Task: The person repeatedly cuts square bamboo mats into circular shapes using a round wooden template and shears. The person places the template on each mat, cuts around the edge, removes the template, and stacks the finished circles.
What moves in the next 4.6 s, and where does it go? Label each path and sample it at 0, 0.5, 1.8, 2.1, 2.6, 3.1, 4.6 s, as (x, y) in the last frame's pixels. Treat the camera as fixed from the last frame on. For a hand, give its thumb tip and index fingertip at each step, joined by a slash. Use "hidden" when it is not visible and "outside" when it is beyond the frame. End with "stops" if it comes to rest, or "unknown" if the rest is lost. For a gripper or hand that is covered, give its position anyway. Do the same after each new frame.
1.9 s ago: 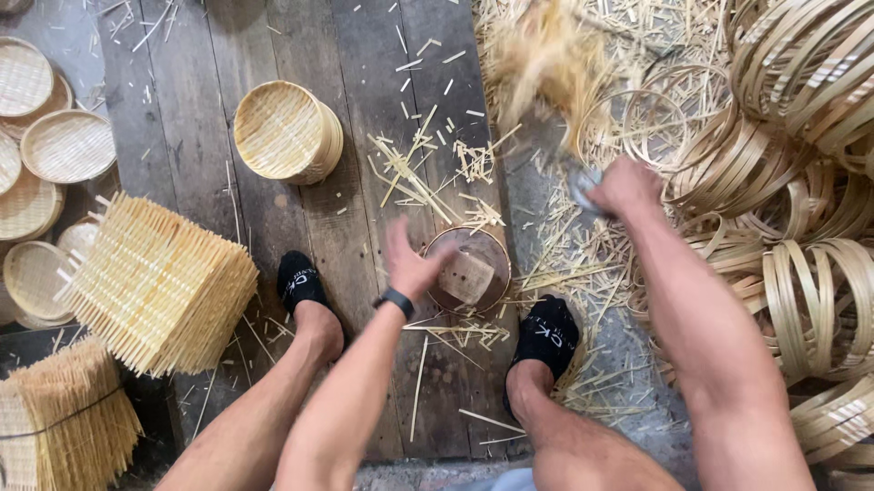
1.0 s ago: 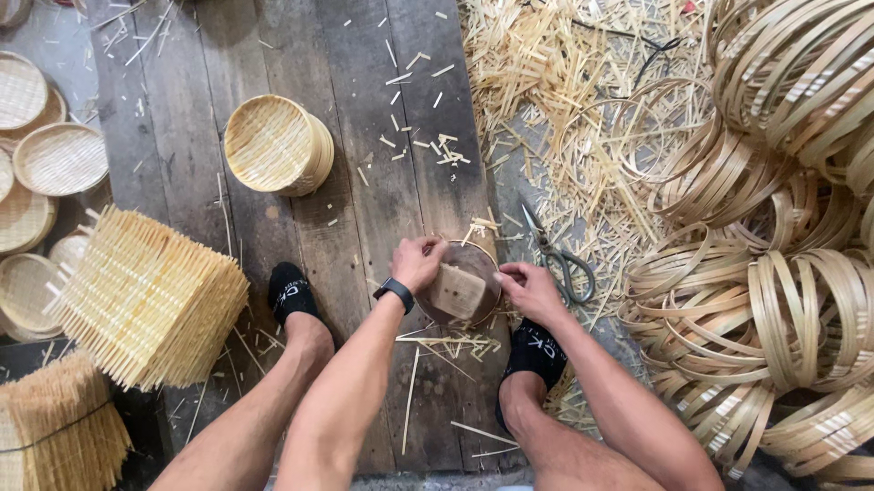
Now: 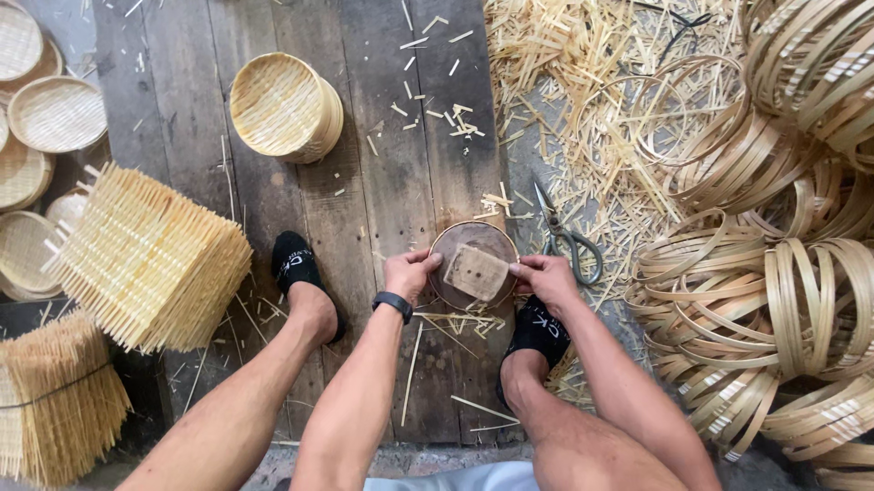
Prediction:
round wooden template with block handle: (474, 266) (474, 256) (503, 289) (495, 287) (502, 286) (503, 283) (416, 247)
round woven bamboo tray: (474, 266) (474, 256) (429, 239) (435, 227) (274, 85) (279, 92) (284, 88)
left hand: (441, 255)/(435, 248) (451, 279)/(457, 276) (409, 225)/(385, 207) (432, 272)/(446, 255) (299, 136)/(306, 128) (303, 140)/(308, 128) (262, 115)/(252, 104)
right hand: (514, 267)/(516, 261) (505, 277)/(504, 283) (530, 303)/(515, 287) (514, 302)/(513, 285) (526, 298)/(519, 283) (528, 293)/(520, 282) (342, 72)/(350, 65)

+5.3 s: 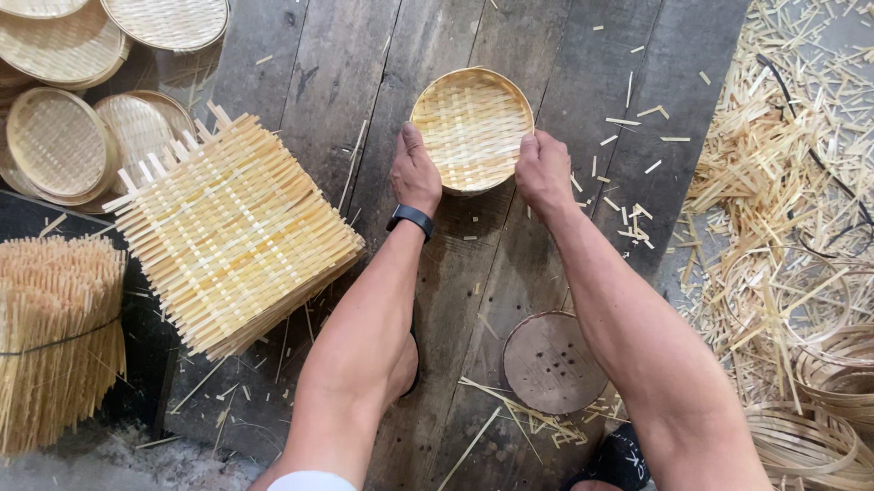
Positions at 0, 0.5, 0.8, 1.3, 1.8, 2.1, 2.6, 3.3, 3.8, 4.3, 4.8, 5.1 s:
woven bamboo mat: (235, 229) (235, 229) (234, 202) (259, 208) (569, 343) (567, 353) (567, 353) (567, 353) (555, 341) (548, 355) (580, 385) (580, 385)
left hand: (408, 120)/(413, 118) (421, 116)/(359, 88) (317, 266)/(263, 176) (294, 196)/(294, 208) (551, 386)/(550, 355) (421, 144)/(387, 137) (417, 137)/(407, 122) (441, 188)/(406, 153) (497, 318)/(487, 304) (474, 321)/(452, 291) (432, 309)/(397, 278) (424, 305)/(396, 279)
right hand: (529, 131)/(520, 132) (562, 137)/(560, 125) (655, 377)/(662, 372) (616, 406)/(606, 391) (586, 355)/(587, 345) (657, 329)/(668, 296) (518, 134)/(517, 112) (616, 251)/(617, 233) (586, 350)/(589, 342) (570, 350)/(575, 335) (739, 327)/(755, 333) (725, 329)/(731, 337)

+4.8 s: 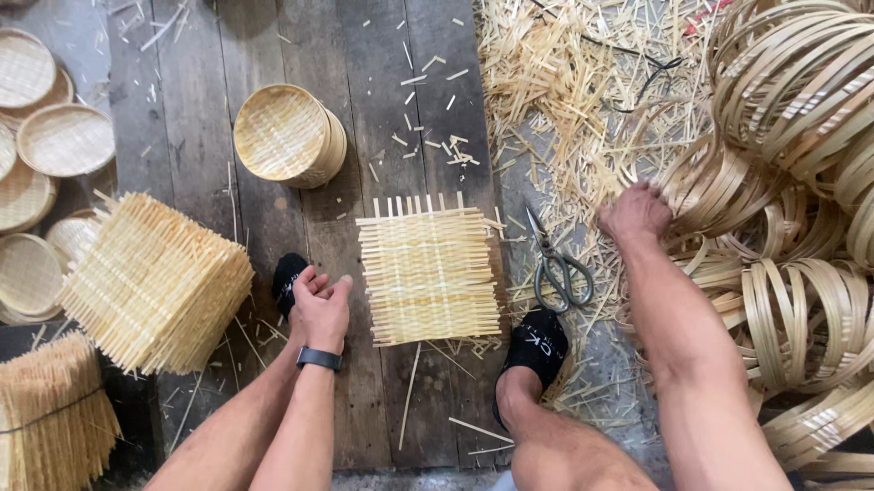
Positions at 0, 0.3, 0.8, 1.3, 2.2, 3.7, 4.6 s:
thin bamboo hoop: (655, 147) (659, 148) (624, 160) (591, 208) (473, 381) (431, 283) (433, 267)
left hand: (344, 282)/(312, 271) (338, 282)/(312, 272) (343, 289)/(323, 275) (413, 259)/(408, 246) (402, 211)/(424, 284) (367, 224)/(375, 246) (394, 260)/(389, 255)
right hand: (620, 195)/(636, 194) (610, 202)/(619, 206) (596, 188)/(585, 182) (600, 156)/(595, 156) (443, 281)/(434, 279) (490, 211)/(483, 236) (479, 250)/(487, 242)

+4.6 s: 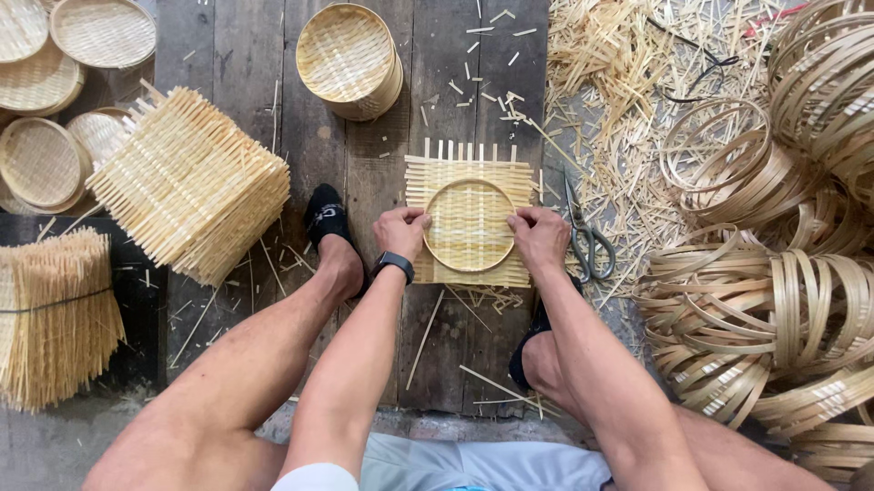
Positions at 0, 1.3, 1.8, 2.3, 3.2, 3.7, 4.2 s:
woven bamboo mat: (468, 221) (468, 221) (480, 209) (485, 217) (482, 220) (487, 220) (475, 237)
thin bamboo hoop: (470, 225) (471, 234) (483, 233) (485, 239) (483, 235) (483, 240) (474, 253)
left hand: (426, 216)/(420, 211) (435, 220)/(430, 211) (472, 194)/(472, 185) (471, 201)/(470, 192) (473, 196)/(471, 187) (467, 199)/(469, 194) (466, 200)/(463, 207)
right hand: (512, 219)/(520, 213) (513, 224)/(519, 219) (444, 284)/(452, 225) (449, 290)/(455, 240) (456, 287)/(468, 269) (450, 284)/(457, 234) (481, 205)/(482, 206)

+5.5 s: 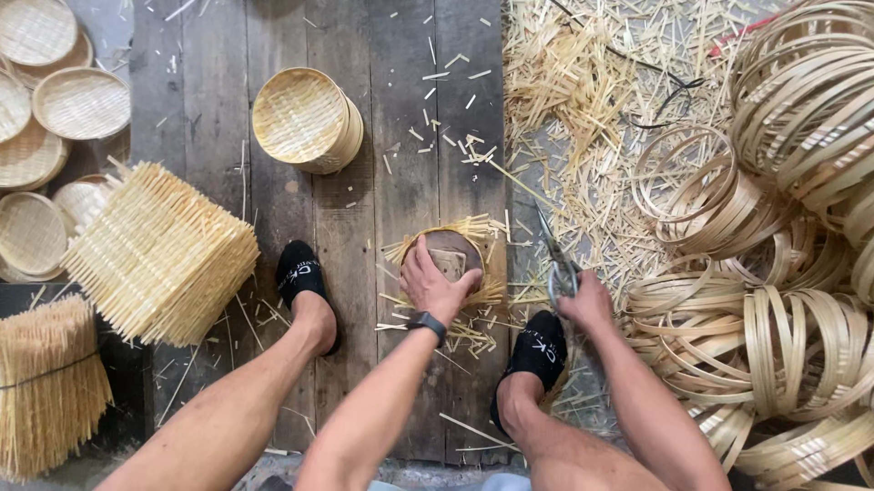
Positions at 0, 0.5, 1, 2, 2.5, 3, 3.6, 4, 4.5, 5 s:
large metal shears: (559, 259) (561, 289) (531, 267) (525, 260) (532, 269) (534, 280) (545, 276) (545, 280) (532, 276) (518, 267)
round wooden template with block handle: (448, 262) (472, 267) (469, 262) (473, 279) (473, 273) (470, 275) (461, 274) (466, 278) stops
woven bamboo mat: (447, 261) (465, 266) (467, 263) (469, 279) (467, 269) (466, 272) (459, 272) (462, 276) stops
thin bamboo hoop: (445, 266) (465, 268) (467, 265) (469, 279) (468, 274) (466, 275) (458, 274) (462, 277) stops
left hand: (474, 272)/(416, 235) (477, 307)/(481, 242) (487, 287)/(450, 238) (458, 312)/(486, 257) (483, 298)/(451, 246) (472, 310)/(464, 248) (475, 291)/(437, 242) (464, 302)/(462, 244) (486, 298)/(461, 246) (476, 310)/(481, 258)
right hand: (561, 299)/(580, 280) (543, 298)/(566, 294) (558, 278)/(571, 277) (541, 278)/(561, 264) (547, 283)/(561, 269) (538, 279)/(562, 276) (570, 280)/(567, 275) (547, 282)/(567, 275) (536, 282)/(563, 266) (538, 283)/(558, 270)

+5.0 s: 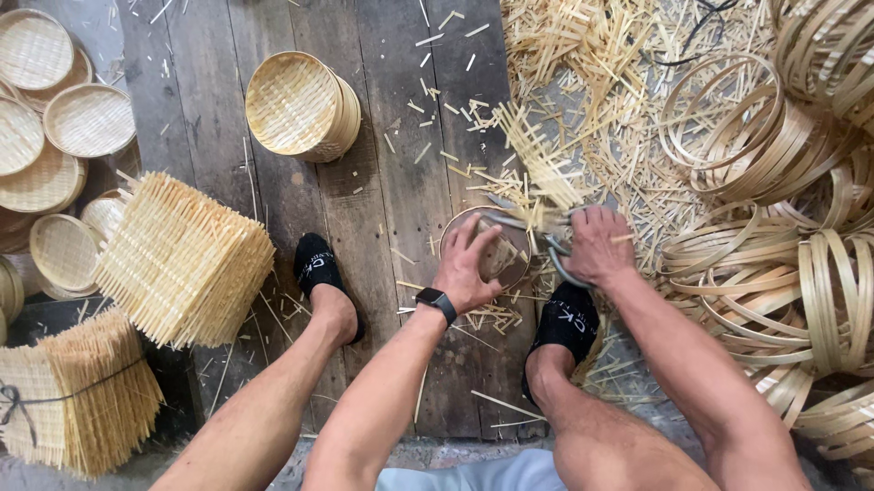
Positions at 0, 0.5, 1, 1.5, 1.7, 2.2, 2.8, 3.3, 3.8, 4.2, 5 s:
large metal shears: (541, 232) (540, 230) (592, 203) stops
round wooden template with block handle: (489, 250) (486, 254) (486, 260) (498, 264) (495, 262) (495, 257) (492, 245) (514, 253) (541, 280) (547, 272) (556, 268)
woven bamboo mat: (486, 250) (483, 254) (486, 259) (498, 262) (494, 262) (495, 257) (492, 245) (502, 236) (453, 238) (458, 213) (297, 91)
thin bamboo hoop: (486, 250) (483, 254) (486, 259) (498, 262) (494, 262) (495, 257) (492, 245) (502, 236) (453, 238) (458, 213) (297, 91)
left hand: (498, 281)/(498, 227) (475, 290)/(504, 247) (475, 217)/(470, 213) (480, 213)/(478, 211) (456, 246)/(452, 246) (455, 251)/(449, 248) (471, 268)/(475, 269) (497, 240)/(494, 225) (423, 207)/(412, 199) (467, 264)/(475, 244) (321, 144)/(329, 130)
right hand: (564, 247)/(585, 230) (567, 242)/(583, 233) (546, 246)/(557, 230) (533, 237)/(533, 236) (531, 265)/(530, 264) (533, 262)/(534, 265) (522, 274)/(522, 281) (505, 259)/(503, 257) (570, 283)/(542, 277) (575, 274)/(547, 269) (588, 265)/(557, 260)

